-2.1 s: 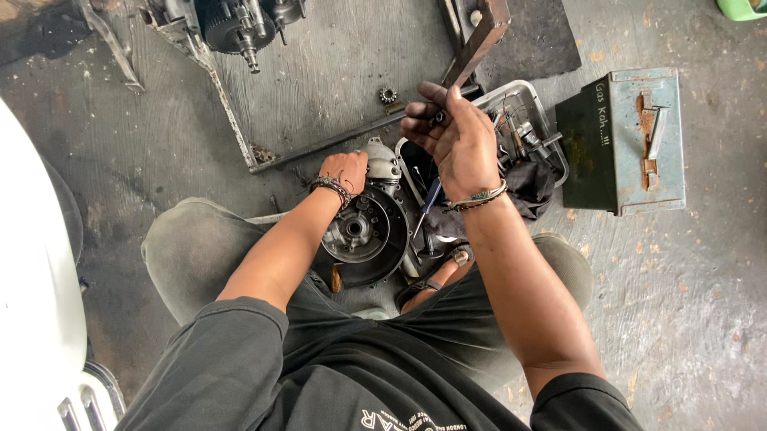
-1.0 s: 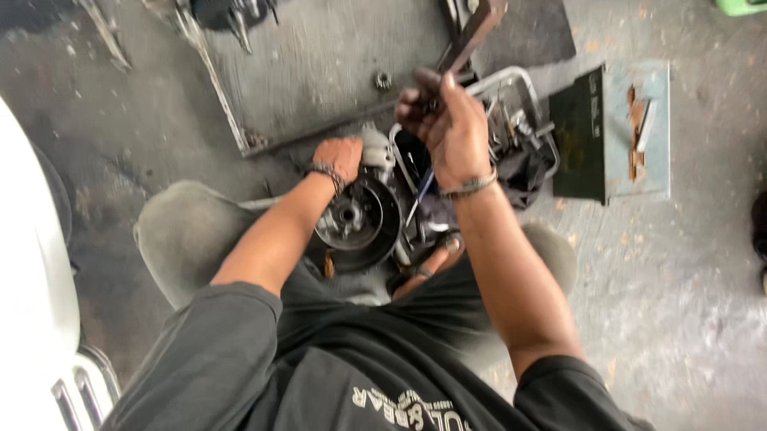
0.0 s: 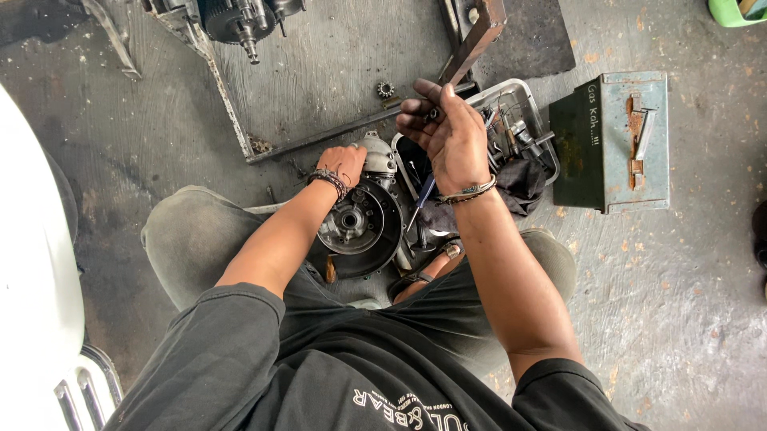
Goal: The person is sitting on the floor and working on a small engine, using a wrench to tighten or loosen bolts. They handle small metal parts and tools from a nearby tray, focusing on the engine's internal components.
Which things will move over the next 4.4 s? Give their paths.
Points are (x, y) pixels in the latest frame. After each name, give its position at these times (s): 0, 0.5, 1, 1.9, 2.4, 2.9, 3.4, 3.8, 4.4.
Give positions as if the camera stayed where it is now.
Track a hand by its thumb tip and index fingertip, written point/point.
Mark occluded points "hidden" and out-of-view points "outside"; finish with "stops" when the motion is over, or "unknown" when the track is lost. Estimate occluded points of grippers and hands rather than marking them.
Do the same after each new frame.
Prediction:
small steel hex nuts: (434, 114) (432, 113) (436, 103) (440, 99) (439, 101) (441, 98) (443, 98) stops
right hand: (449, 88)/(417, 85) (447, 89)/(417, 85) (453, 77)/(420, 78) (455, 72)/(426, 74) (455, 72)/(425, 73) (469, 69)/(427, 69) (468, 70)/(430, 69) (468, 71)/(429, 71) (473, 68)/(435, 68)

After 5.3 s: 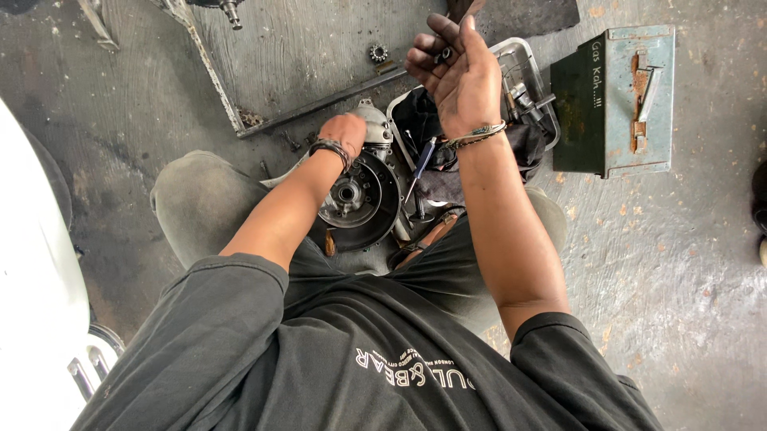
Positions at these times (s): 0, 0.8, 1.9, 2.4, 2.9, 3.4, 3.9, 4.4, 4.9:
right hand: (472, 23)/(431, 23) (471, 25)/(429, 25) (464, 32)/(438, 34) (457, 30)/(436, 35) (469, 33)/(427, 29) (461, 40)/(434, 42) (467, 40)/(430, 42) (458, 31)/(429, 36) (461, 30)/(435, 33)

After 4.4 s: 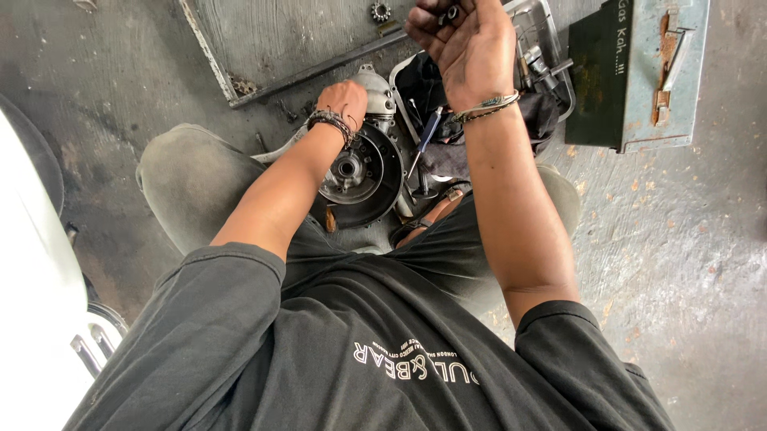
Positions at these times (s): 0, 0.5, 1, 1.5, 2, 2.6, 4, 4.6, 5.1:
left hand: (354, 91)/(348, 108) (355, 97)/(348, 107) (351, 104)/(347, 118) (343, 114)/(346, 116) (356, 98)/(352, 110) (348, 100)/(352, 108) stops

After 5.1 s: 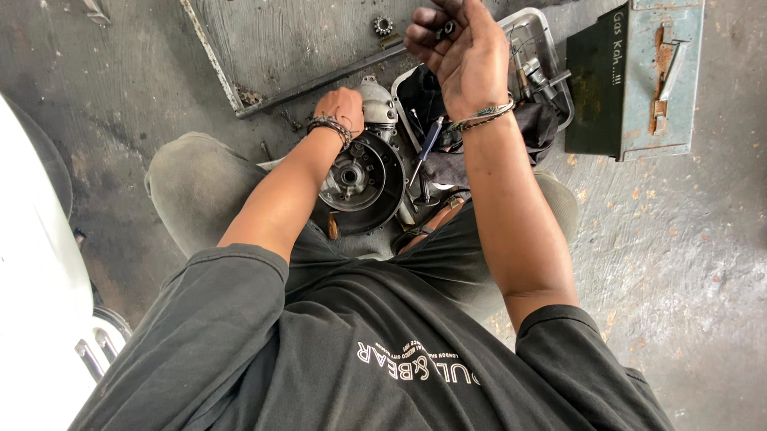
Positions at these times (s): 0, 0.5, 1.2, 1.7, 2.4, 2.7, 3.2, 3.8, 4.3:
small steel hex nuts: (447, 29) (444, 29) (445, 29) (443, 32) (441, 31) (441, 31) (442, 32) (420, 30) (397, 53)
left hand: (350, 115)/(348, 126) (347, 120)/(350, 120) (347, 123)/(349, 127) (345, 119)/(350, 122) (345, 125)/(350, 127) (348, 121)/(350, 126) (356, 113)/(345, 122) (358, 112)/(348, 126) (351, 67)/(367, 71)
right hand: outside/(436, 3) (466, 1)/(432, 2) outside/(432, 1) outside/(426, 0) outside/(433, 11) (459, 2)/(432, 7) (460, 3)/(435, 11) (434, 30)/outside (402, 50)/(394, 49)

